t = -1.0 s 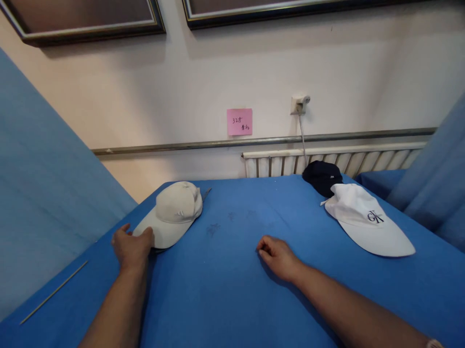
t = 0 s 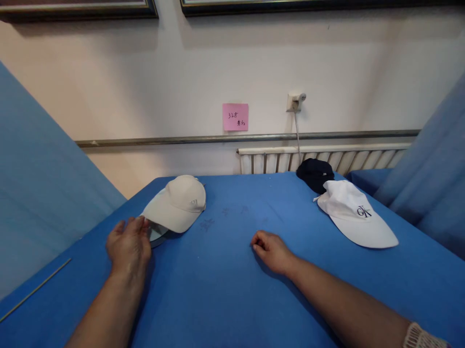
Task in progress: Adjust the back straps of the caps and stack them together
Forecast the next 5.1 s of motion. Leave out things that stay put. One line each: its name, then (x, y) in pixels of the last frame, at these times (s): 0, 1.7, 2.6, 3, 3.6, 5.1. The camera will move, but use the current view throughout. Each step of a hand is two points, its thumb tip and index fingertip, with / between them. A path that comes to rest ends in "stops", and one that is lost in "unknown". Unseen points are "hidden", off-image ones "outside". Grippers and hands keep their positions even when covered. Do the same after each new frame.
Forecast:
beige baseball cap: (177, 204) (246, 227) (250, 206) (248, 207) (245, 209) (238, 213)
left hand: (145, 217)/(130, 215) (226, 190)/(224, 191) (246, 223)/(249, 216) (253, 260)/(261, 258) (254, 256)/(256, 255) (250, 242)/(244, 256)
right hand: (256, 247)/(253, 248) (282, 209)/(277, 213) (276, 219)/(273, 218) (269, 238)/(274, 236) (267, 237)/(270, 239) (259, 235)/(261, 236)

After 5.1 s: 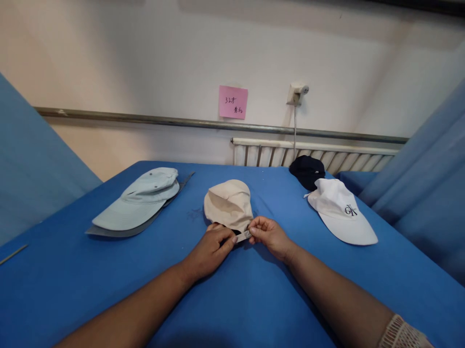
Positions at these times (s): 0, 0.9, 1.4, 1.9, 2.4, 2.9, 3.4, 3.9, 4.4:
left hand: (239, 236)/(231, 250) (239, 238)/(238, 248) (238, 239)/(239, 240) (236, 238)/(237, 239) (235, 239)/(236, 242) (221, 229)/(225, 218) (244, 242)/(247, 235) (237, 236)/(242, 233) (232, 230)/(233, 225)
right hand: (248, 230)/(250, 230) (244, 234)/(247, 233) (244, 231)/(249, 231) (247, 229)/(250, 230) (246, 231)/(247, 231) (254, 223)/(252, 223) (246, 233)/(248, 231) (251, 226)/(255, 225) (252, 221)/(255, 221)

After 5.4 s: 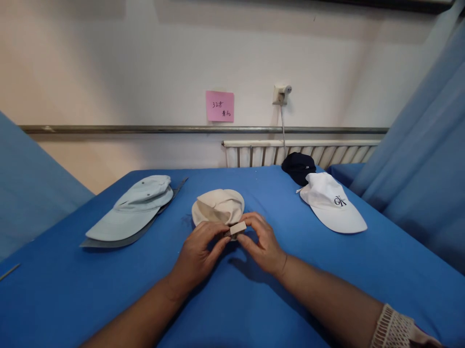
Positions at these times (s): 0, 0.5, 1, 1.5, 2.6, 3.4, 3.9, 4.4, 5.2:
left hand: (227, 240)/(230, 232) (229, 240)/(231, 233) (228, 236)/(230, 229) (231, 243)/(234, 228) (228, 243)/(236, 235) (228, 244)/(236, 241) (221, 241)/(228, 238) (221, 239)/(222, 241) (221, 231)/(220, 227)
right hand: (239, 236)/(238, 230) (246, 229)/(244, 230) (238, 236)/(227, 227) (238, 237)/(231, 230) (242, 235)/(234, 234) (242, 239)/(234, 235) (239, 241)/(241, 227) (248, 229)/(237, 225) (237, 241)/(237, 226)

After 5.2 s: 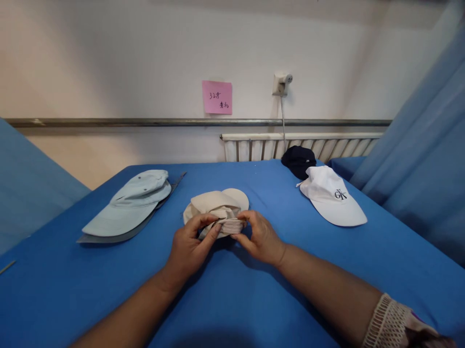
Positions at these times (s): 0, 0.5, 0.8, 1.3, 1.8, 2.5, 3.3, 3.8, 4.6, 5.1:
left hand: (219, 226)/(218, 221) (226, 236)/(229, 221) (223, 234)/(229, 227) (226, 233)/(226, 234) (225, 237)/(227, 233) (225, 244)/(227, 242) (217, 239)/(221, 240) (222, 247)/(224, 244) (222, 244)/(229, 241) (226, 244)/(226, 236)
right hand: (235, 236)/(236, 221) (239, 227)/(232, 222) (232, 237)/(229, 227) (234, 232)/(231, 230) (232, 234)/(235, 236) (239, 241)/(232, 241) (238, 241)/(233, 240) (238, 239)/(233, 238) (240, 237)/(234, 236) (241, 235)/(235, 234)

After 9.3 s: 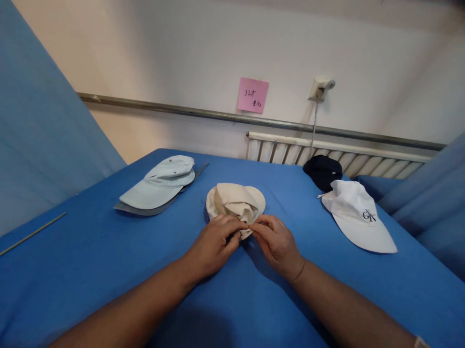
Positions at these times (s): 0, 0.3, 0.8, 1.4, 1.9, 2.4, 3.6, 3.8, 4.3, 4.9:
left hand: (240, 234)/(250, 229) (242, 233)/(248, 237) (249, 241)/(253, 237) (248, 234)/(248, 228) (249, 230)/(244, 228) (244, 231)/(245, 232) (245, 240)/(255, 229) (249, 238)/(257, 226) (247, 232)/(250, 228) (245, 225)/(243, 221)
right hand: (256, 233)/(247, 228) (252, 233)/(249, 236) (253, 230)/(251, 233) (254, 230)/(254, 235) (258, 232)/(255, 229) (253, 237)/(251, 241) (252, 234)/(260, 240) (253, 228)/(261, 235) (253, 233)/(255, 238) (258, 229)/(256, 230)

